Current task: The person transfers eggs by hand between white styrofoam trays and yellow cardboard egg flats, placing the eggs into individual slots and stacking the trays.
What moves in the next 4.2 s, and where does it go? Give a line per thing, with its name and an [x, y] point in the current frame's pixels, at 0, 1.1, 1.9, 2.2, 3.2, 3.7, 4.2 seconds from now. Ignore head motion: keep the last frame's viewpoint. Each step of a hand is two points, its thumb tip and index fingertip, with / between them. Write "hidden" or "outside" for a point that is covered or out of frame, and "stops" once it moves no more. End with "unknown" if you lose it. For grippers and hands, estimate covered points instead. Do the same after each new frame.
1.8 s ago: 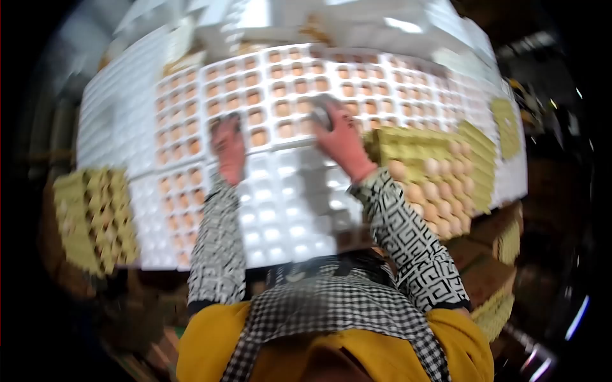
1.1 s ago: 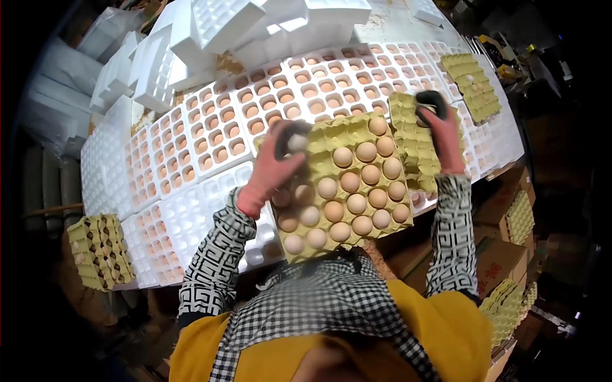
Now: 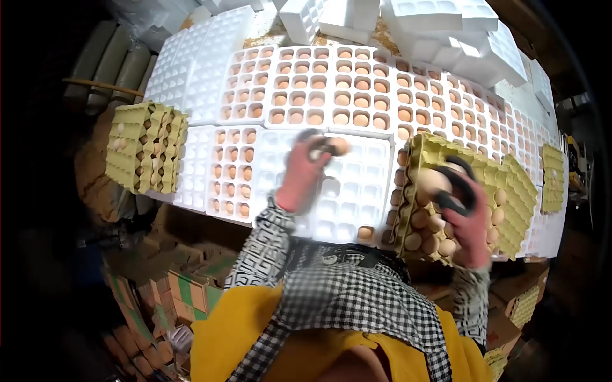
left hand: [332, 155]/[328, 140] [419, 184]/[432, 160] [481, 222]/[484, 204] [483, 207]/[492, 183] [257, 152]/[252, 137] [386, 195]/[402, 166] [427, 220]/[428, 195]
right hand: [438, 201]/[441, 172] [500, 196]/[514, 191] [536, 230]/[536, 211] [495, 239]/[494, 233] [351, 172]/[362, 156] [450, 240]/[459, 218] [493, 221]/[494, 197]

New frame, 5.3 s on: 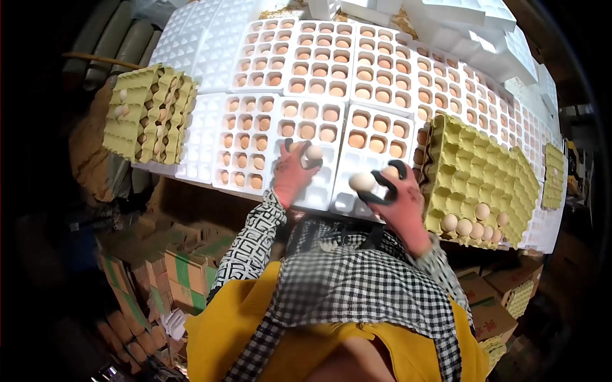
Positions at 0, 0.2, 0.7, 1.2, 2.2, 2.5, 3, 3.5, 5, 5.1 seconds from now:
yellow cardboard egg flat: [473, 181] [473, 181] [473, 181] [473, 181] [473, 181] [473, 181] [473, 181] [473, 181] [467, 186] [494, 192]
left hand: [316, 169]/[305, 144] [296, 161]/[285, 138] [291, 148]/[288, 129] [457, 240]/[472, 223] [454, 228]/[454, 217] [445, 230]/[452, 217] [320, 188]/[308, 160] [294, 167]/[289, 149] [435, 218]/[450, 189] [463, 202]/[472, 177]
right hand: [365, 199]/[377, 176] [359, 178]/[367, 158] [381, 175]/[392, 157] [500, 221]/[508, 208] [492, 243]/[495, 228] [508, 251]/[512, 228] [352, 204]/[361, 178] [375, 204]/[386, 185] [504, 238]/[511, 220] [526, 249]/[533, 235]

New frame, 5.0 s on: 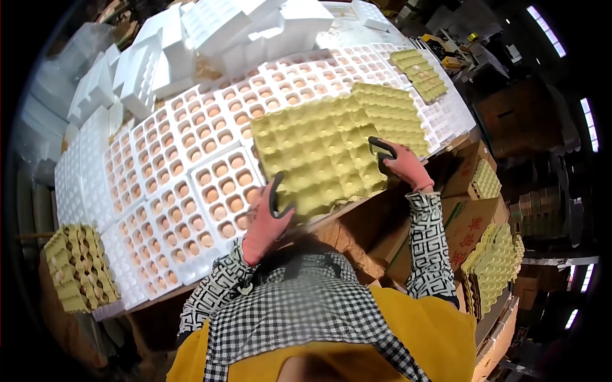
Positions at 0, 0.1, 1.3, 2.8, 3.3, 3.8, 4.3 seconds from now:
yellow cardboard egg flat: [320, 155] [344, 137] [388, 116] stops
left hand: [289, 205]/[279, 175] [289, 175]/[281, 150] [300, 91]/[295, 87] [191, 281]/[175, 264] [157, 276]/[160, 269] [130, 278]/[118, 275] [133, 276]/[126, 274]
right hand: [385, 160]/[379, 141] [413, 147]/[408, 131] [369, 94]/[360, 92] [220, 263]/[206, 251] [218, 246]/[216, 240] [118, 273]/[108, 260] [152, 258]/[135, 244]

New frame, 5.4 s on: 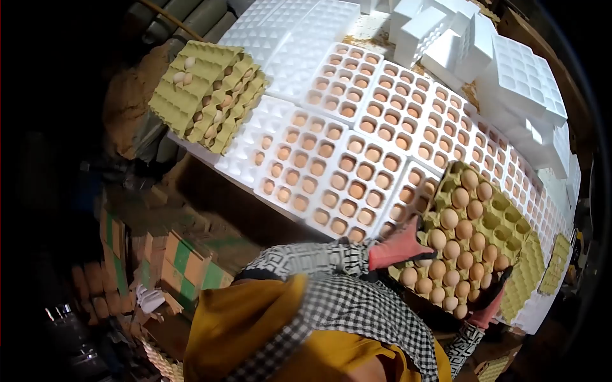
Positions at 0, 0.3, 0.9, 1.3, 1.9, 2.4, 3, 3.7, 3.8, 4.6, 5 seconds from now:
yellow cardboard egg flat: [461, 241] [367, 179] [348, 174] stops
left hand: [432, 251]/[421, 215] [318, 181]/[312, 152] [307, 139]/[308, 121] [314, 139]/[325, 113] [321, 117]/[333, 99] [294, 67]/[287, 54] [288, 52]/[285, 46] [304, 157]/[318, 136] [300, 166]/[315, 148] [292, 65]/[286, 61] [282, 37]/[274, 36]
right hand: [504, 280]/[499, 267] [425, 208]/[415, 196] [353, 156]/[358, 138] [338, 127]/[352, 104] [348, 114]/[344, 99] [324, 48]/[329, 42] [310, 58]/[311, 46] [361, 148]/[372, 128] [363, 161]/[373, 141] [366, 139]/[377, 118] [304, 41]/[296, 32]

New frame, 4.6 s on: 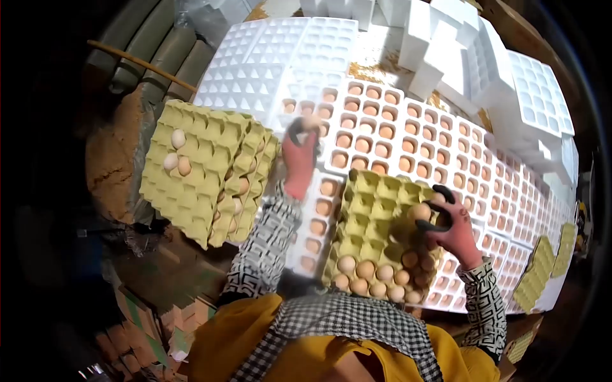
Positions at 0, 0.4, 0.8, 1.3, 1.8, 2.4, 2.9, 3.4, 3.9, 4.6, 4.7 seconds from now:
left hand: [317, 132]/[304, 122] [283, 80]/[273, 79] [308, 73]/[303, 65] [383, 234]/[391, 208] [407, 275]/[416, 252] [372, 238]/[376, 228] [304, 151]/[290, 138] [285, 205]/[273, 189] [291, 185]/[282, 166] [349, 276]/[359, 258] [332, 266]/[338, 250]
right hand: [422, 229]/[428, 201] [315, 86]/[301, 73] [325, 89]/[321, 73] [469, 222]/[480, 204] [460, 274]/[464, 256] [433, 280]/[427, 273] [346, 158]/[348, 140] [277, 135]/[274, 124] [335, 189]/[325, 149] [409, 288]/[413, 265] [406, 291]/[410, 270]

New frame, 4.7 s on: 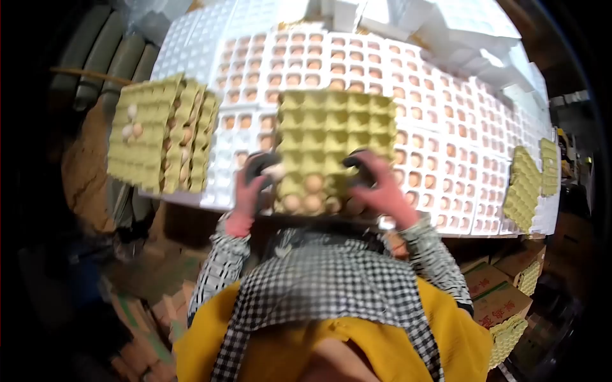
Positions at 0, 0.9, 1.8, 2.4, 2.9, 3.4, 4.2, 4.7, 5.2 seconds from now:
yellow cardboard egg flat: [335, 153] [335, 153] [335, 153] [335, 153] [335, 153] [335, 153] [335, 153] [358, 155] [476, 161]
brown egg: hidden hidden [360, 205] [360, 205] [369, 207] [272, 147] [259, 164] [267, 146] [255, 188]
pale egg: hidden hidden [354, 204] [354, 204] [354, 204] [241, 142] hidden hidden hidden
left hand: [268, 178]/[271, 160] [287, 217]/[287, 190] [212, 214]/[199, 196] [210, 201]/[203, 196] [335, 224]/[338, 190] [242, 151]/[233, 134] [252, 176]/[262, 158] [253, 141]/[278, 129] [244, 185]/[249, 177]
right hand: [350, 185]/[350, 163] [333, 213]/[331, 193] [217, 192]/[208, 178] [271, 180]/[269, 151] [371, 219]/[378, 197] [274, 162]/[277, 134] [257, 181]/[268, 150] [336, 208]/[331, 192] [419, 181]/[425, 163]

